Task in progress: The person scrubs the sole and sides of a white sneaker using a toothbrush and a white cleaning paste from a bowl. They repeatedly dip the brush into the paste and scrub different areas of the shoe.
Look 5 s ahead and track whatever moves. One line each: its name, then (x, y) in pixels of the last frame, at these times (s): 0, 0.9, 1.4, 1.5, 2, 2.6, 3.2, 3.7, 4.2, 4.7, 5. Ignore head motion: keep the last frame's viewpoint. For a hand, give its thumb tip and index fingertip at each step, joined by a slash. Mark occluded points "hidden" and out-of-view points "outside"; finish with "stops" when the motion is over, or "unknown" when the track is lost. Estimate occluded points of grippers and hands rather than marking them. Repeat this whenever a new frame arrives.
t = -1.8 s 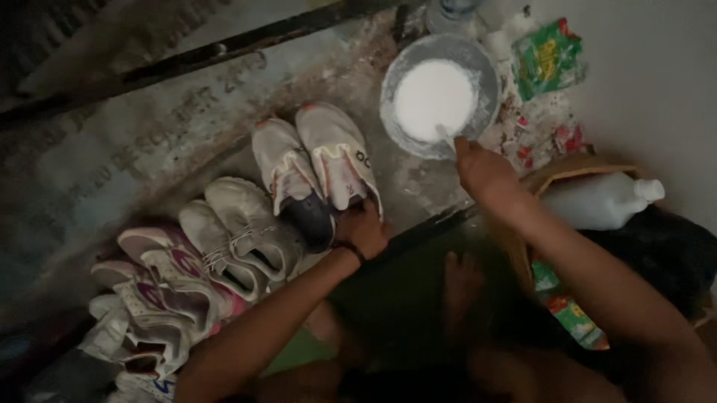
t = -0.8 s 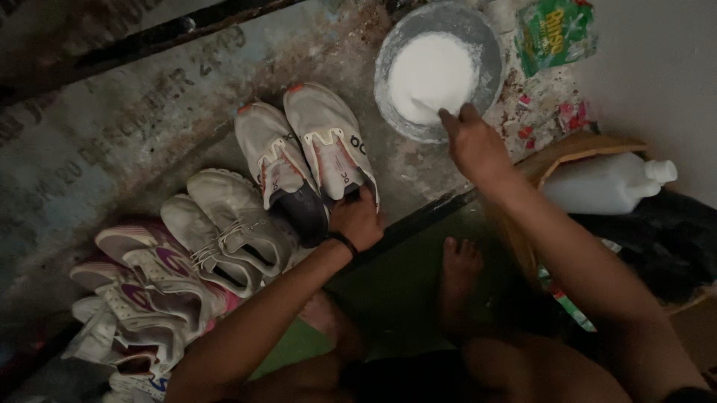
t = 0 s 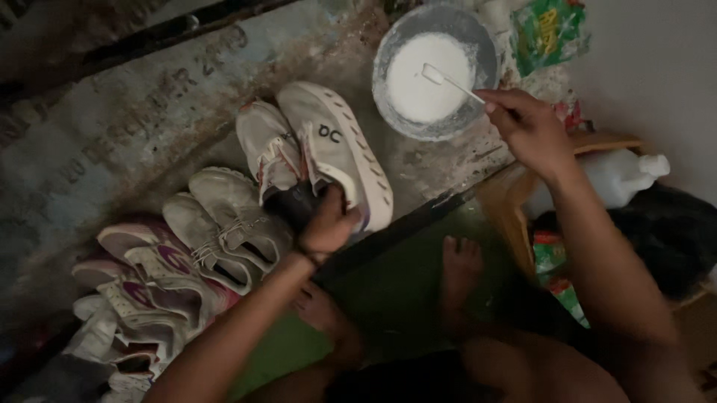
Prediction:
white sneaker with orange and navy sole: (338, 154) (338, 158) (368, 145) (371, 140) (378, 132) (378, 131) (382, 130) (386, 134) (379, 137) (368, 136) (364, 136)
white toothbrush: (459, 87) (436, 112) (436, 173) (396, 218) (379, 222) (385, 263) (385, 233) (395, 199) (381, 227) (370, 205) (373, 266)
left hand: (364, 207)/(355, 204) (305, 201)/(320, 189) (321, 198)/(332, 186) (318, 197)/(333, 179) (314, 199)/(326, 178) (309, 198)/(322, 182) (311, 198)/(331, 183) (317, 204)/(332, 218) (314, 205)/(327, 200) (304, 201)/(322, 188) (303, 201)/(319, 178)
right hand: (490, 106)/(479, 96) (468, 124)/(453, 123) (485, 186)/(458, 173) (453, 222)/(423, 211) (439, 229)/(408, 221) (461, 236)/(413, 251) (463, 224)/(413, 230) (457, 207)/(429, 199) (449, 212)/(414, 216) (443, 205)/(412, 204) (434, 246)/(402, 250)

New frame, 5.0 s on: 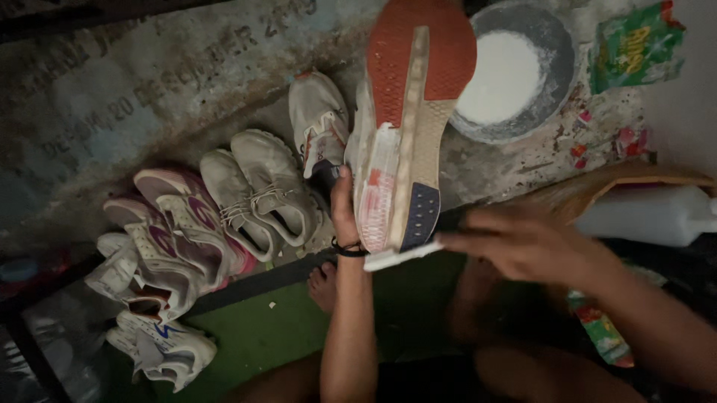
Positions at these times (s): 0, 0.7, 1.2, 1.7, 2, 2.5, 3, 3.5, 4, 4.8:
white sneaker with orange and navy sole: (409, 127) (395, 112) (388, 119) (379, 127) (389, 138) (398, 134) (427, 152) (435, 156) (450, 165) (449, 170)
white toothbrush: (410, 254) (501, 105) (488, 125) (507, 112) (520, 112) (439, 225) (438, 233) (434, 242) (466, 201) (512, 143)
left hand: (346, 177)/(364, 157) (344, 161)/(364, 148) (340, 172)/(356, 156) (328, 184)/(357, 160) (343, 190)/(360, 172) (346, 184)/(358, 164) (361, 185)/(375, 168) (365, 188)/(388, 174) (369, 197)/(395, 188) (367, 198)/(392, 192)
right hand: (479, 247)/(444, 244) (527, 140)/(520, 122) (502, 158)/(498, 133) (536, 137)/(522, 132) (547, 142)/(535, 137) (493, 235)/(458, 214) (511, 207)/(456, 213) (492, 218)/(450, 226) (560, 178)/(503, 171) (595, 112)/(554, 112)

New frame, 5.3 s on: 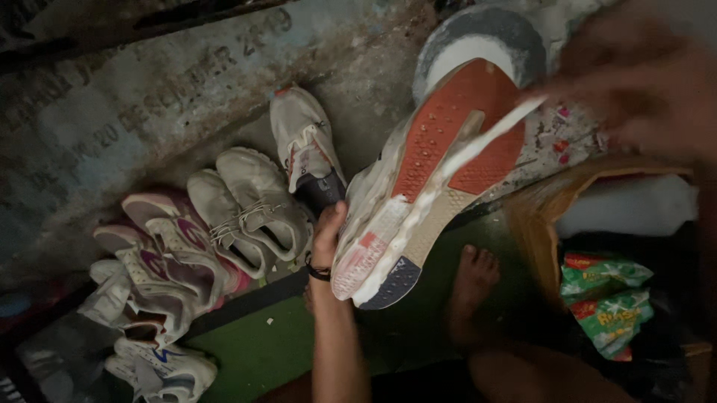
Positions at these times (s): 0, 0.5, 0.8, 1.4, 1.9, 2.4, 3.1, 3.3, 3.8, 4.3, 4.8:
white sneaker with orange and navy sole: (426, 185) (418, 190) (380, 161) (380, 150) (408, 172) (400, 190) (396, 193) (385, 190) (310, 158) (327, 153) (369, 136)
white toothbrush: (496, 131) (482, 144) (532, 75) (406, 257) (451, 167) (484, 118) (455, 154) (501, 96) (467, 106) (465, 121) (505, 99)
left hand: (341, 214)/(351, 213) (338, 217)/(344, 228) (312, 204)/(337, 191) (317, 196)/(328, 176) (327, 215)/(347, 201) (317, 223)/(340, 222) (319, 219)/(334, 226) (308, 223)/(333, 216) (274, 214)/(309, 189) (288, 210)/(303, 190) (324, 187)/(346, 163)
right hand: (600, 117)/(533, 99) (558, 115)/(506, 116) (586, 87)/(566, 76) (470, 231)/(420, 241) (544, 143)/(486, 133) (577, 97)/(529, 82) (520, 117)/(472, 130) (571, 66)/(543, 60) (496, 147)/(482, 115) (494, 142)/(481, 132) (537, 132)/(526, 121)

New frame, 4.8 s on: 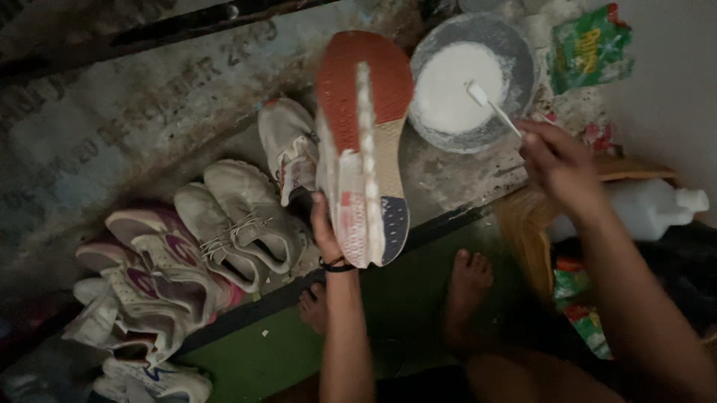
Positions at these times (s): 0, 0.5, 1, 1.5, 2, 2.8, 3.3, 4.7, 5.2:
white sneaker with orange and navy sole: (363, 150) (372, 148) (366, 147) (369, 153) (392, 160) (389, 166) (388, 164) (367, 167) (415, 178)
white toothbrush: (497, 112) (434, 215) (423, 229) (440, 220) (439, 204) (434, 252) (429, 263) (488, 119) (444, 174)
left hand: (318, 203)/(340, 177) (320, 201)/(345, 172) (308, 206)/(340, 177) (306, 213)/(334, 178) (317, 221)/(350, 186) (314, 223)/(348, 192) (315, 221)/(345, 196) (320, 211)/(334, 192) (347, 218)/(347, 227)
right hand: (529, 144)/(518, 133) (487, 233)/(464, 213) (486, 236)/(466, 229) (516, 238)/(485, 219) (506, 214)/(487, 208) (492, 259)/(470, 244) (496, 266)/(468, 252) (513, 149)/(501, 141) (498, 203)/(476, 177)

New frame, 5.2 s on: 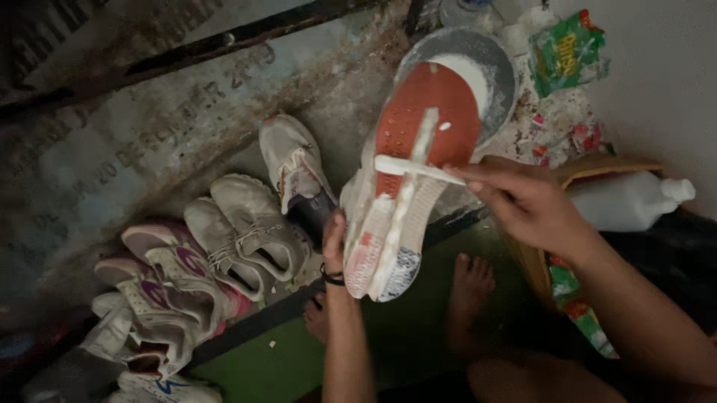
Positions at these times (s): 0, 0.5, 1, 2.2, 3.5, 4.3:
white sneaker with orange and navy sole: (407, 181) (408, 182) (404, 188) (397, 209) (333, 185) (365, 183)
white toothbrush: (423, 170) (422, 183) (440, 163) (464, 122) (460, 131) (490, 140)
left hand: (343, 222)/(343, 230) (336, 228)/(352, 212) (329, 233)/(351, 209) (326, 249)/(342, 221) (300, 234)/(309, 218) (309, 224)/(332, 200)
right hand: (476, 195)/(453, 171) (488, 202)/(462, 189) (504, 186)/(484, 188) (537, 172)/(509, 143) (479, 164)/(468, 141) (528, 169)/(509, 155)

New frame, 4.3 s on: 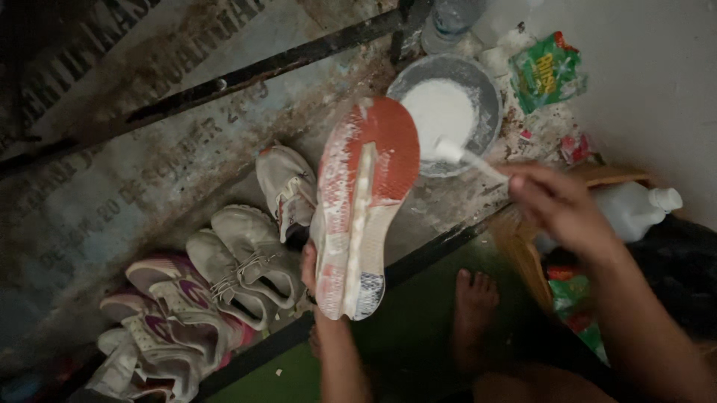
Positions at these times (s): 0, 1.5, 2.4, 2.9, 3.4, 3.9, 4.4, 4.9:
white sneaker with orange and navy sole: (361, 208) (371, 226) (377, 235) (358, 221) (328, 209) (344, 213) (363, 235) (360, 242)
white toothbrush: (476, 162) (457, 197) (434, 183) (468, 120) (435, 155) (461, 145) (455, 176) (459, 232)
left hand: (308, 252)/(330, 226) (302, 270)/(313, 259) (306, 279)/(315, 276) (308, 269)/(314, 272) (303, 266)/(314, 255) (295, 263)/(314, 240) (297, 269)/(313, 260) (290, 282)/(305, 274)
right hand: (515, 189)/(496, 176) (525, 224)/(501, 206) (503, 203)/(484, 191) (510, 156)/(493, 140) (454, 185)/(446, 168) (489, 170)/(477, 163) (507, 199)/(483, 181) (516, 234)/(496, 230)

